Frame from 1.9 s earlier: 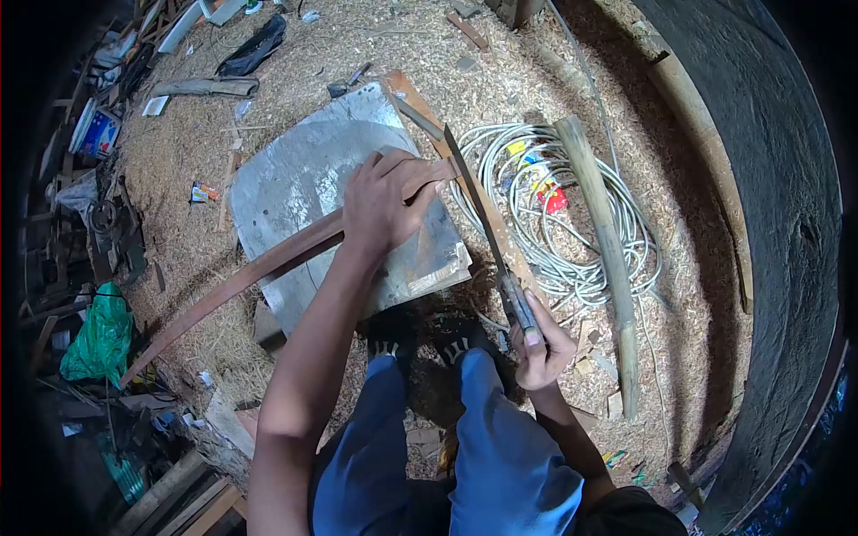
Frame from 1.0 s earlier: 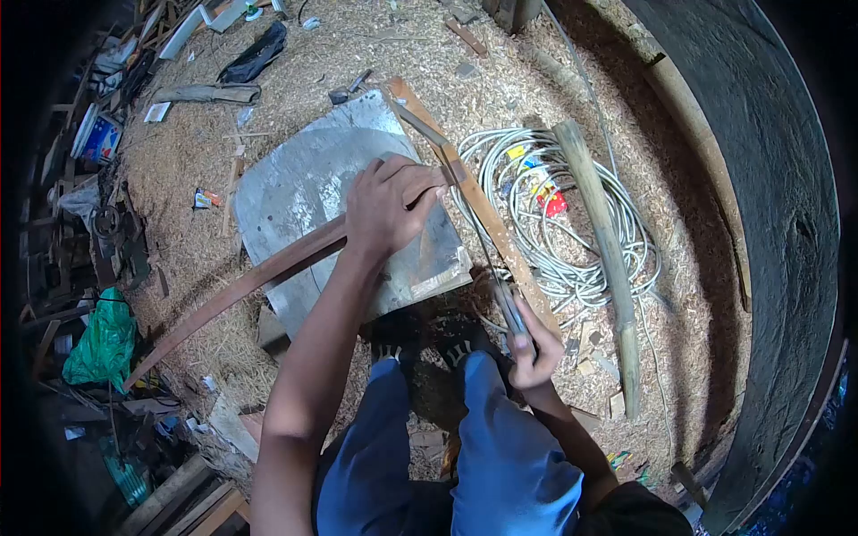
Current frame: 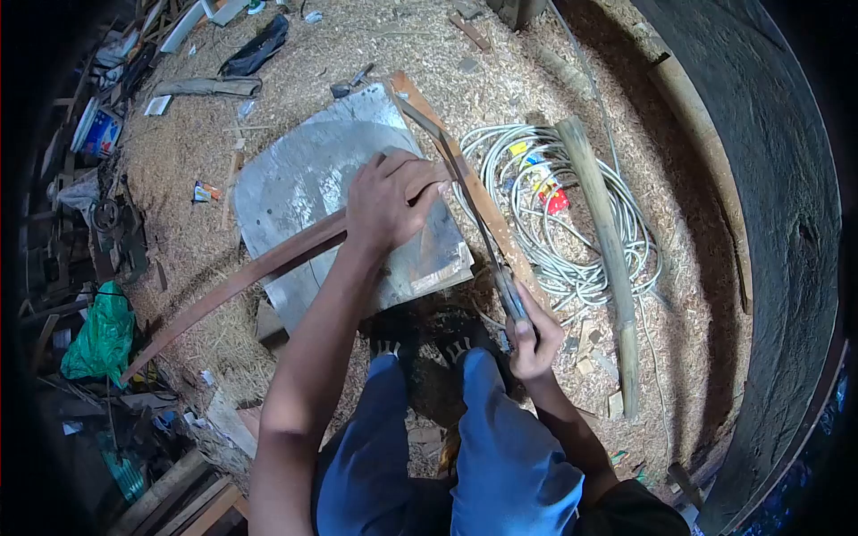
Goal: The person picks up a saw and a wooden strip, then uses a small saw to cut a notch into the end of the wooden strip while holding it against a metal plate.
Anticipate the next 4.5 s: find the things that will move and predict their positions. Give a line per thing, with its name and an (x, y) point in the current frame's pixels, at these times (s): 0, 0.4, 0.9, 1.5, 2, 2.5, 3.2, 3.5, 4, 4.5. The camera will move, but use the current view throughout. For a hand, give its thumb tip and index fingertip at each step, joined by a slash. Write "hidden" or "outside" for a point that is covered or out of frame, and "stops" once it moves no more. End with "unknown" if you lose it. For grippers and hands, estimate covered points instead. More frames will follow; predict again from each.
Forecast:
small hand saw with dark blade: (489, 245) (494, 264) (490, 250) (493, 263) (495, 259) (495, 273) (497, 278) (499, 274) (491, 246) (494, 262)
right hand: (520, 319)/(518, 284) (524, 334)/(524, 291) (522, 323)/(518, 290) (525, 331)/(520, 295) (526, 328)/(523, 291) (524, 343)/(524, 300) (522, 342)/(520, 305) (525, 341)/(524, 300) (520, 315)/(518, 277) (525, 334)/(524, 293)

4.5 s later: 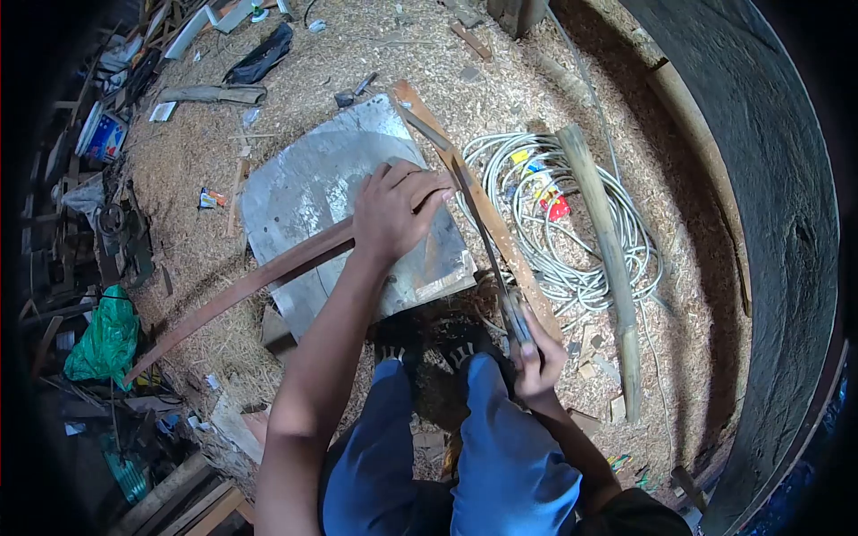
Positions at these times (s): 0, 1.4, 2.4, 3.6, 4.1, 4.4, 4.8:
small hand saw with dark blade: (496, 269) (499, 275) (494, 264) (492, 254) (493, 258) (486, 234) (500, 255)
right hand: (526, 338)/(525, 298) (525, 334)/(523, 296) (522, 331)/(518, 297) (525, 325)/(522, 290) (524, 325)/(521, 288) (518, 306)/(518, 271) (535, 329)/(532, 290)

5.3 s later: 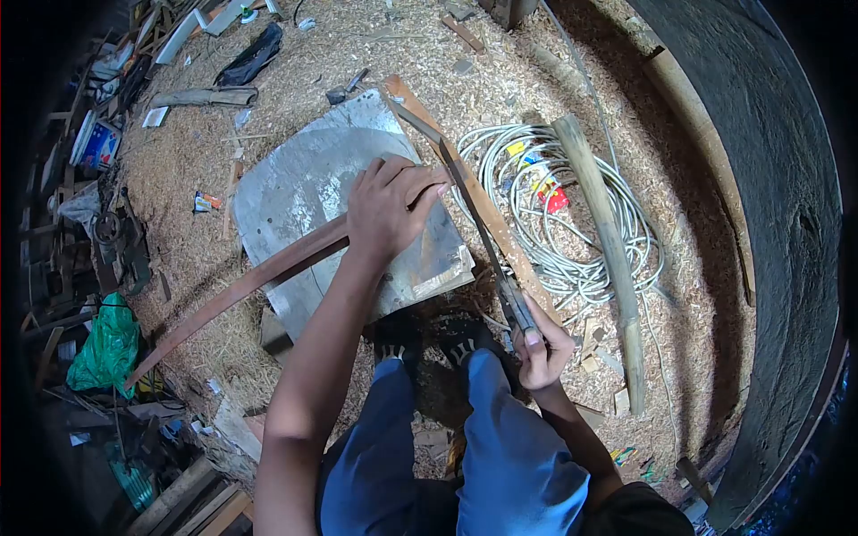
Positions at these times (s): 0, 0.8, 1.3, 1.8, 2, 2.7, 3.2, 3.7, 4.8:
small hand saw with dark blade: (492, 255) (546, 239) (572, 232) (567, 232) (567, 234) (493, 251) stops
long reddish-brown wooden strip: (284, 259) (284, 256) (301, 241) (299, 240) (297, 240) (292, 247) (291, 248) (292, 247) (283, 254)
left hand: (441, 186)/(432, 172) (435, 185)/(429, 170) (439, 206)/(424, 166) (433, 197)/(423, 165) (430, 191)/(422, 164) (431, 191)/(423, 167) (433, 189)/(422, 167) stops
right hand: (530, 328)/(526, 289) (572, 331)/(569, 291) (594, 318)/(588, 279) (590, 319)/(585, 278) (591, 320)/(586, 282) (530, 336)/(532, 296) stops

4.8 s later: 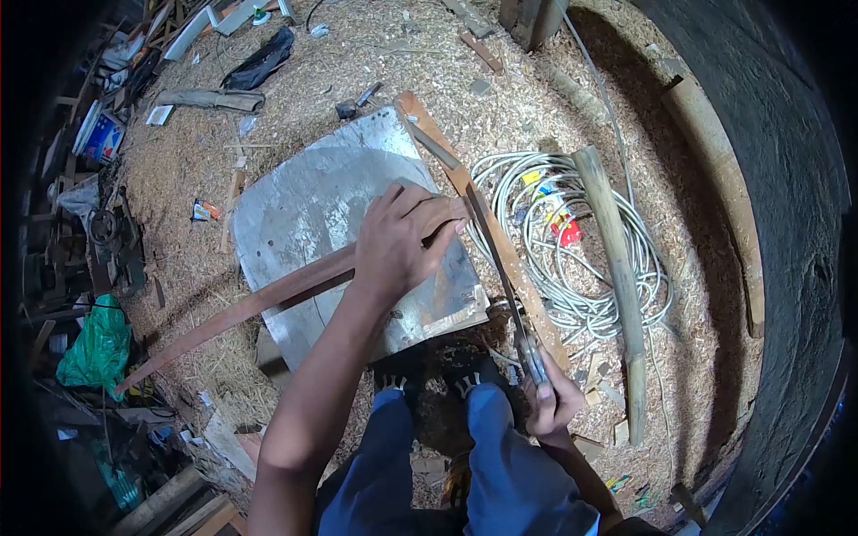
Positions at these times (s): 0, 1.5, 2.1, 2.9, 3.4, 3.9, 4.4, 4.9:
small hand saw with dark blade: (511, 297) (508, 295) (512, 304) (505, 279) (509, 294) (514, 306) (504, 274) (512, 318)
right hand: (543, 383)/(543, 344) (541, 371)/(541, 330) (543, 376)/(538, 338) (538, 351)/(535, 315) (542, 368)/(539, 325) (544, 376)/(541, 337) (541, 347)/(536, 309) (542, 382)/(538, 342)

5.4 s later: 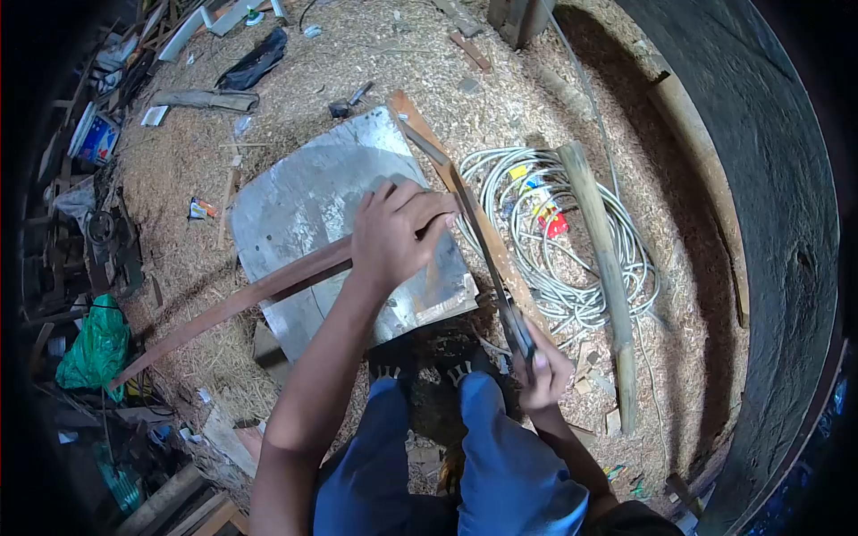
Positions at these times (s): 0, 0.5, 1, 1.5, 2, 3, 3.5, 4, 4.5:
small hand saw with dark blade: (497, 283) (492, 269) (504, 307) (490, 266) (499, 291) (490, 260) (501, 304) (497, 282) (494, 275)
right hand: (541, 350)/(527, 313) (540, 333)/(521, 297) (542, 367)/(528, 325) (538, 336)/(523, 300) (540, 357)/(525, 319) (527, 323)/(519, 292) (532, 362)/(525, 329) (533, 342)/(523, 311) (530, 334)/(522, 302)

